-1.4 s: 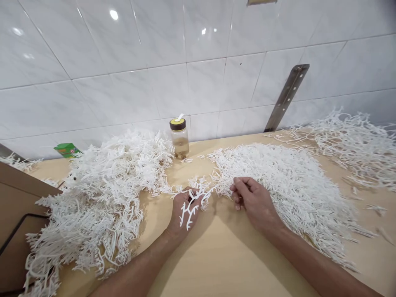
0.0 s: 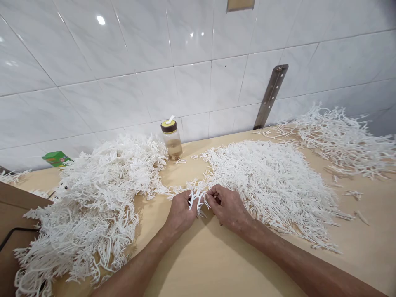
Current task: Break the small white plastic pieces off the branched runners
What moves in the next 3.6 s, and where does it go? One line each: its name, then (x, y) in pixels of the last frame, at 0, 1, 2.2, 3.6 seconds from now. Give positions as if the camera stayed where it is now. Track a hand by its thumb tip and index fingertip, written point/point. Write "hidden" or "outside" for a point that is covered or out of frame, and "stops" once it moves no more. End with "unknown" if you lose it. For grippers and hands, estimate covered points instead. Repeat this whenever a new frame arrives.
white branched plastic runner: (197, 197) (192, 197) (185, 204) (196, 208)
right hand: (209, 196)/(208, 199) (214, 188)/(217, 193) (203, 195)/(206, 204) (213, 191)/(215, 193)

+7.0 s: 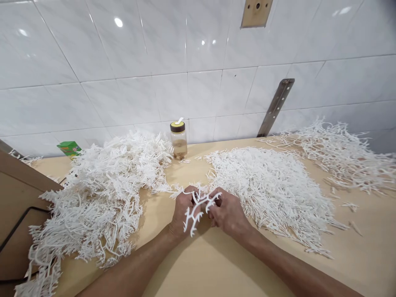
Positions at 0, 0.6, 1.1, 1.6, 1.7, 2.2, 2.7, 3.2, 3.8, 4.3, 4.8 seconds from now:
white branched plastic runner: (199, 206) (195, 207) (186, 192) (189, 193) (189, 192) (200, 220) (173, 186) (181, 185) (185, 191) (193, 185) (197, 181)
left hand: (203, 196)/(200, 204) (204, 191)/(206, 201) (203, 187)/(200, 198) (204, 190)/(200, 198) (204, 190)/(200, 198) (207, 199)/(203, 208) (186, 175)/(190, 181) (188, 174)/(197, 184) (198, 181)/(208, 195) (207, 193)/(202, 203) (210, 193)/(201, 201)
right hand: (207, 201)/(207, 203) (212, 193)/(212, 196) (220, 185)/(219, 187) (207, 197)/(209, 205) (207, 197)/(208, 204) (210, 197)/(210, 202) (213, 191)/(214, 196) (219, 189)/(216, 184) (207, 199)/(204, 197) (209, 194)/(210, 199) (209, 192)/(209, 197)

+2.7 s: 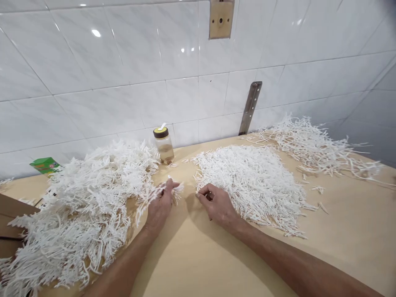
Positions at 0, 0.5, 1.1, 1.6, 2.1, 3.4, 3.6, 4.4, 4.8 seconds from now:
white branched plastic runner: (160, 192) (167, 190) (171, 196) (179, 189) (183, 185) stops
left hand: (171, 180)/(177, 185) (172, 179)/(184, 187) (183, 184)/(195, 197) (193, 195)/(189, 206) (194, 195)/(188, 204) (190, 199)/(188, 208) (189, 200)/(188, 209) (192, 201)/(186, 211) (194, 197)/(187, 209)
right hand: (199, 193)/(201, 197) (204, 190)/(200, 186) (193, 201)/(190, 200) (195, 196)/(197, 201) (195, 194)/(196, 199) (194, 197)/(195, 200) (194, 198)/(196, 203) (197, 199)/(199, 204) (203, 190)/(204, 194)

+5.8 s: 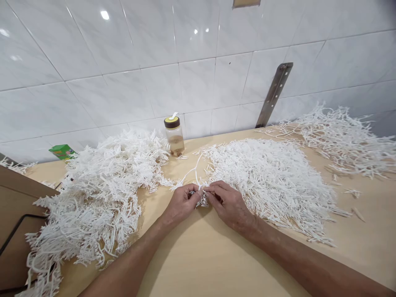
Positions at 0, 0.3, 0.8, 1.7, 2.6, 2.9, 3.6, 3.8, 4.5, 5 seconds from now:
white branched plastic runner: (197, 179) (197, 179) (191, 177) (195, 179) (195, 179) (195, 179) (195, 180) (193, 176) (189, 177) (192, 179)
left hand: (205, 191)/(203, 200) (205, 194)/(202, 202) (202, 185)/(196, 196) (203, 186)/(200, 200) (204, 189)/(199, 200) (203, 191)/(197, 202) (201, 192)/(194, 202) (204, 190)/(197, 201) (197, 183)/(195, 196) (200, 185)/(196, 197)
right hand: (209, 193)/(204, 192) (210, 194)/(207, 196) (215, 183)/(217, 186) (209, 194)/(206, 193) (209, 194)/(204, 196) (210, 196)/(207, 200) (209, 195)/(208, 200) (209, 193)/(208, 197) (214, 185)/(213, 187) (206, 196)/(204, 200)

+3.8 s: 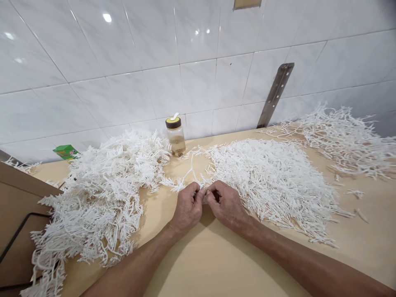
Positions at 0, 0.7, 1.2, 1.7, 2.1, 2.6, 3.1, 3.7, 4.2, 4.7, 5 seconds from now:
white branched plastic runner: (194, 176) (190, 177) (193, 179) (193, 177) (194, 177) (193, 178) (195, 180) (189, 178) (193, 178) (189, 180) (186, 177)
left hand: (205, 189)/(198, 200) (198, 183)/(197, 196) (201, 185)/(197, 197) (206, 192)/(200, 193) (204, 191)/(197, 199) (204, 190)/(196, 200) (201, 195)/(195, 203) (199, 187)/(194, 197) (201, 190)/(195, 200) (203, 191)/(196, 202) (200, 185)/(195, 197)
right hand: (210, 193)/(209, 197) (215, 184)/(214, 186) (207, 195)/(205, 199) (209, 190)/(208, 193) (209, 192)/(207, 194) (209, 192)/(207, 194) (211, 192)/(209, 195) (216, 189)/(210, 186) (212, 197)/(207, 200) (212, 187)/(214, 192) (218, 181)/(222, 186)

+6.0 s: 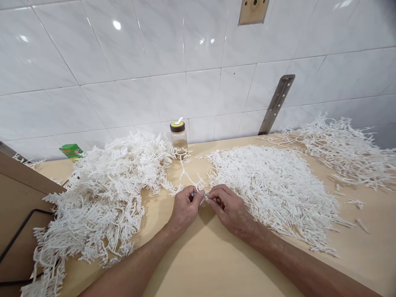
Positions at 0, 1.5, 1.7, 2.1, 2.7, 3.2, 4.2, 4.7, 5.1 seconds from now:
left hand: (204, 191)/(198, 202) (205, 183)/(203, 196) (207, 186)/(199, 201) (207, 186)/(195, 200) (211, 192)/(199, 202) (211, 192)/(199, 203) (205, 186)/(198, 200) stops
right hand: (212, 198)/(211, 202) (210, 197)/(207, 195) (210, 195)/(211, 198) (211, 196)/(210, 197) (212, 199)/(212, 200) (214, 197)/(212, 200) (220, 189)/(221, 192) (213, 197)/(213, 198) (213, 196)/(212, 198)

